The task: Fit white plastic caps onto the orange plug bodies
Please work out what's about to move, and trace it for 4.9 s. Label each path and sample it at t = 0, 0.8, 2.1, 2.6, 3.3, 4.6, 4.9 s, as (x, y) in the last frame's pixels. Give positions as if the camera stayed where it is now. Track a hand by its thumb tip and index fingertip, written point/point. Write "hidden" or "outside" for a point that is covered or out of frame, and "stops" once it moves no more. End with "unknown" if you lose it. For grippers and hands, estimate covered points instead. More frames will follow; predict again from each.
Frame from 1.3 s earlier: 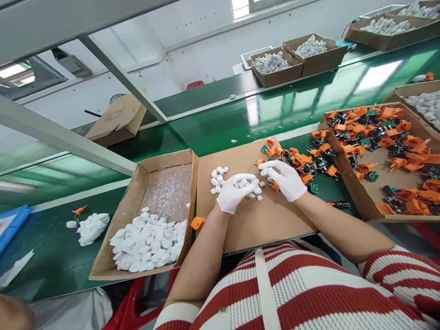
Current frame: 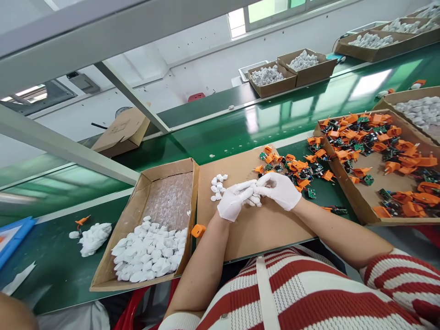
bunch of small white plastic caps: (254, 197) (254, 193) (256, 191) (252, 186) (256, 186) (251, 192) (253, 190)
left hand: (255, 188)/(259, 182) (254, 181)/(253, 181) (240, 176)/(242, 169) (245, 183)/(246, 174) (242, 180)/(247, 174) (254, 185)/(250, 182) (250, 182)/(248, 176)
right hand: (253, 189)/(258, 187) (262, 179)/(259, 176) (252, 193)/(250, 189) (256, 182)/(255, 178) (259, 179)/(255, 174) (254, 190)/(258, 184) (262, 183)/(259, 179)

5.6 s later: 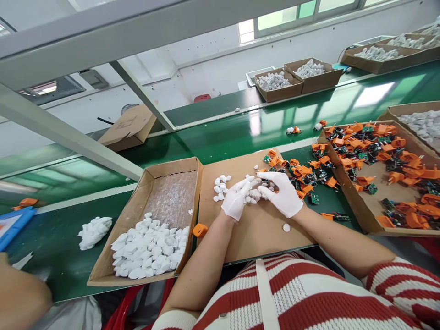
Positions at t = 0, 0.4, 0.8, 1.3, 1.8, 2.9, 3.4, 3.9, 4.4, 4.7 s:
left hand: (255, 182)/(257, 177) (244, 175)/(255, 175) (260, 192)/(261, 180) (262, 191)/(264, 191) (255, 183)/(261, 179) (255, 192)/(256, 176) (233, 179)/(234, 170) (231, 178)/(230, 171) (242, 200)/(240, 191) (241, 198)/(240, 197)
right hand: (259, 189)/(256, 176) (262, 185)/(256, 180) (256, 196)/(254, 193) (261, 187)/(255, 184) (256, 193)/(255, 183) (276, 175)/(270, 165) (332, 223)/(323, 204) (285, 187)/(274, 175) (285, 229)/(280, 228) (258, 195)/(251, 192)

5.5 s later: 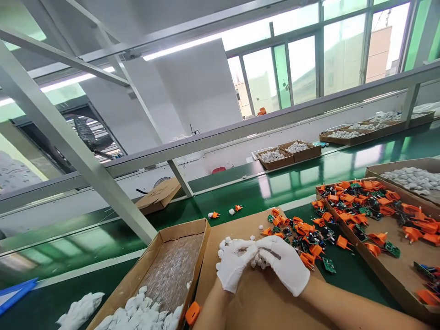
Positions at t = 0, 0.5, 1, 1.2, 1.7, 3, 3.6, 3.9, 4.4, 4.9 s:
orange plug body with circuit board: hidden hidden hidden (271, 239) (256, 241) (259, 246) (263, 242) (252, 235) (257, 237) (265, 246)
left hand: (256, 247)/(258, 248) (246, 249)/(250, 244) (246, 250)/(246, 256) (245, 243)/(244, 242) (257, 247)/(256, 231) (247, 240)/(252, 234) (254, 252)/(259, 236) (243, 239)/(246, 235) (248, 237)/(253, 232) (262, 246)/(268, 244)
right hand: (261, 252)/(255, 247) (272, 226)/(270, 229) (274, 253)/(272, 243) (271, 241)/(266, 237) (272, 232)/(265, 221) unknown

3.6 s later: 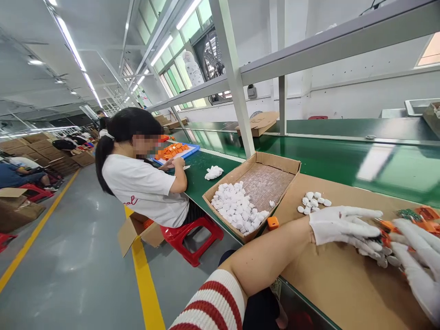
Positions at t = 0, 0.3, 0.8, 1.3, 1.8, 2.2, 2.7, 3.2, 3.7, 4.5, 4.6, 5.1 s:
orange plug body with circuit board: (385, 231) (369, 213) (373, 219) (386, 237) (376, 233) (378, 235) (382, 242) (371, 235) (369, 238) (381, 244) (383, 245) (385, 247)
white plastic cap: hidden hidden hidden hidden hidden hidden hidden (381, 229) (389, 237) (399, 240) (405, 244) (409, 249)
left hand: (380, 236)/(390, 223) (360, 209)/(369, 209) (368, 213)/(378, 212) (409, 242)/(411, 244) (387, 228)/(396, 232) (397, 231)/(405, 236) (409, 244)/(411, 249) (388, 226)/(395, 230) (393, 226)/(391, 243) (399, 237)/(409, 254) (405, 241)/(409, 257) (411, 249)/(415, 261)

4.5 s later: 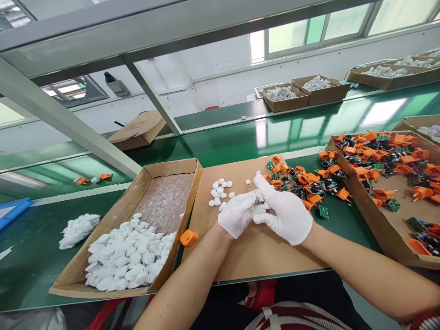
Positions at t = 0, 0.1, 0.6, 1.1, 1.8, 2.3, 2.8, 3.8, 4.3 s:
left hand: (259, 193)/(267, 200) (261, 194)/(268, 202) (262, 200)/(269, 204) (266, 199)/(269, 198) (260, 195)/(261, 184) (264, 200)/(264, 187) (256, 191)/(262, 188) (255, 191)/(262, 185) (261, 193)/(268, 187)
right hand: (255, 213)/(256, 177) (259, 205)/(257, 178) (256, 210)/(254, 178) (265, 196)/(258, 183) (262, 198)/(263, 174) (265, 194)/(261, 186) (268, 192)/(263, 172) (265, 195)/(265, 172) (257, 203)/(257, 178)

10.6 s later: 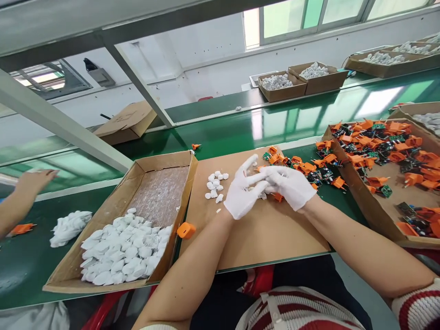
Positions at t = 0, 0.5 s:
left hand: (266, 184)/(269, 173) (275, 194)/(276, 186)
right hand: (269, 167)/(260, 166) (293, 150)/(290, 145)

